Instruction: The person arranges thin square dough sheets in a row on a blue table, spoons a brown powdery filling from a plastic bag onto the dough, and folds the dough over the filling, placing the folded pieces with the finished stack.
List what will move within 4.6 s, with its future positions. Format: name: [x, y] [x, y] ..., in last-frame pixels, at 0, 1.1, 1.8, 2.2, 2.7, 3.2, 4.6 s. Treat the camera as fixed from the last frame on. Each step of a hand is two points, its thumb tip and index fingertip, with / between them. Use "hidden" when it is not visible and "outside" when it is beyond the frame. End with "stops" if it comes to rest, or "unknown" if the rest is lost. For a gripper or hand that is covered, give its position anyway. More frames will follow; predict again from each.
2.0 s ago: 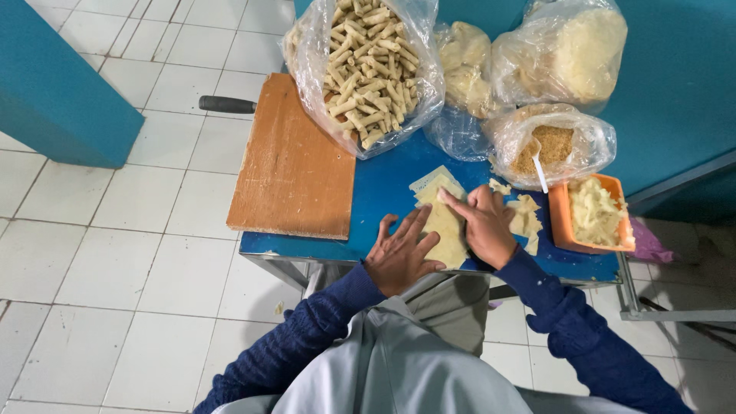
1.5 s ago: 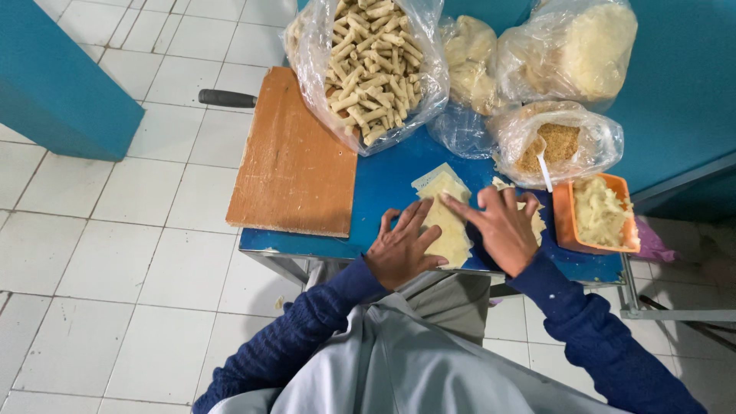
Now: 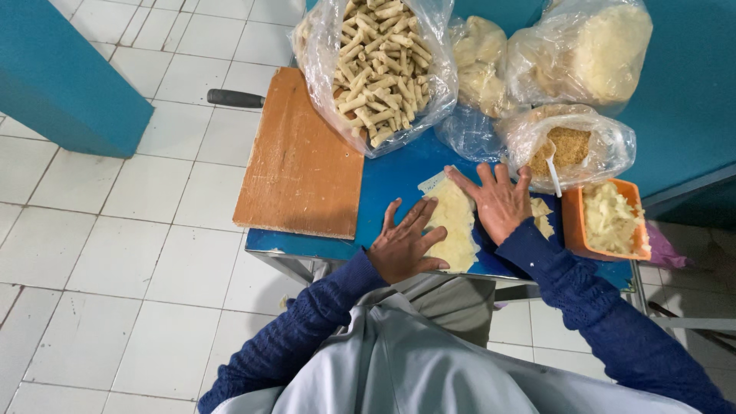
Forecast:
white plastic spoon: [552, 169] [552, 169] [552, 169] [552, 169] [552, 169] [552, 169] [541, 179]
left hand: [446, 268]/[439, 235] [440, 265]/[435, 234] [440, 254]/[435, 233] [436, 254]/[433, 234] [435, 254]/[432, 236] [429, 254]/[432, 236] [424, 249]/[414, 240]
right hand: [486, 189]/[447, 166] [569, 296]/[570, 249] [492, 213]/[476, 183] [482, 232]/[454, 210] [596, 275]/[601, 232] [585, 302]/[577, 254] [550, 200]/[551, 195]

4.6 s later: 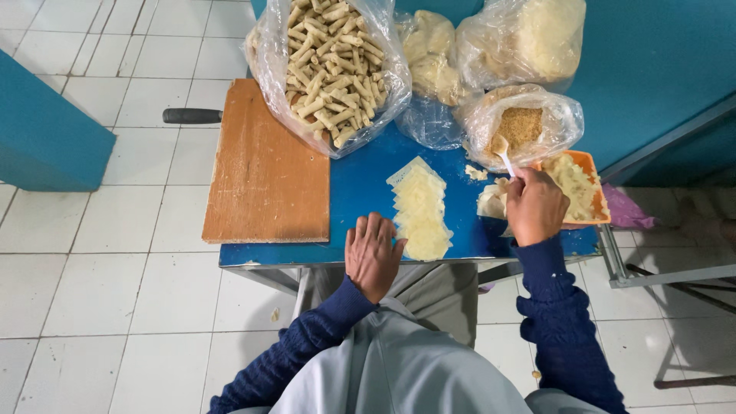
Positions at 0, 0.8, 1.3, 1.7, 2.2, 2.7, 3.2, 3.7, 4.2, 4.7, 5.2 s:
white plastic spoon: [506, 160] [472, 217] [445, 245] [442, 250] [525, 182] [508, 139] stops
left hand: [404, 242]/[393, 235] [408, 242]/[399, 241] [402, 248]/[396, 227] [403, 248]/[400, 248] [414, 249]/[412, 246] [420, 264]/[416, 243] [420, 266]/[419, 243] [420, 250]/[419, 245] [412, 237]/[413, 229] [412, 243]/[416, 241] [419, 243]/[419, 240]
right hand: [518, 179]/[518, 175] [499, 245]/[489, 232] [481, 262]/[469, 249] [485, 273]/[467, 252] [548, 212]/[547, 203] [490, 225]/[482, 216] [441, 267]/[439, 247] [439, 241]/[440, 239] [431, 251]/[427, 239] stops

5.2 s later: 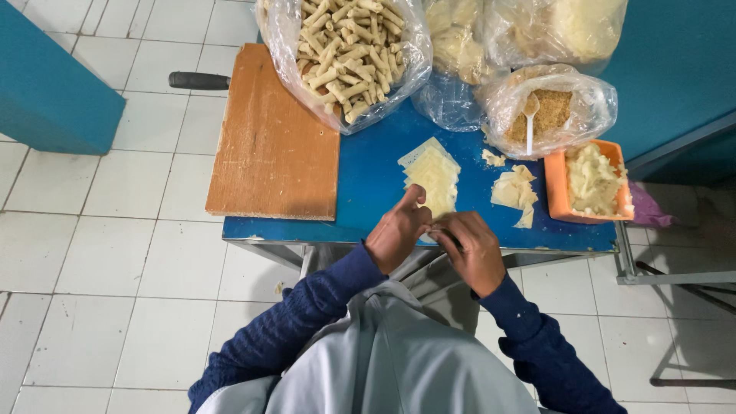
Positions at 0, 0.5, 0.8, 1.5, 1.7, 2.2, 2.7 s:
thin square dough sheet: [431, 227] [434, 220] [439, 217] [433, 203] [420, 117] hidden hidden
left hand: [427, 227]/[427, 224] [429, 221]/[428, 218] [425, 221]/[428, 215] [436, 259]/[447, 221] [439, 261]/[452, 224] [436, 261]/[452, 225] [423, 236]/[423, 217]
right hand: [436, 233]/[437, 225] [442, 228]/[444, 219] [461, 236]/[448, 215] [439, 208]/[433, 178] [438, 129]/[443, 93] [526, 156]/[541, 141] [530, 148]/[542, 132]

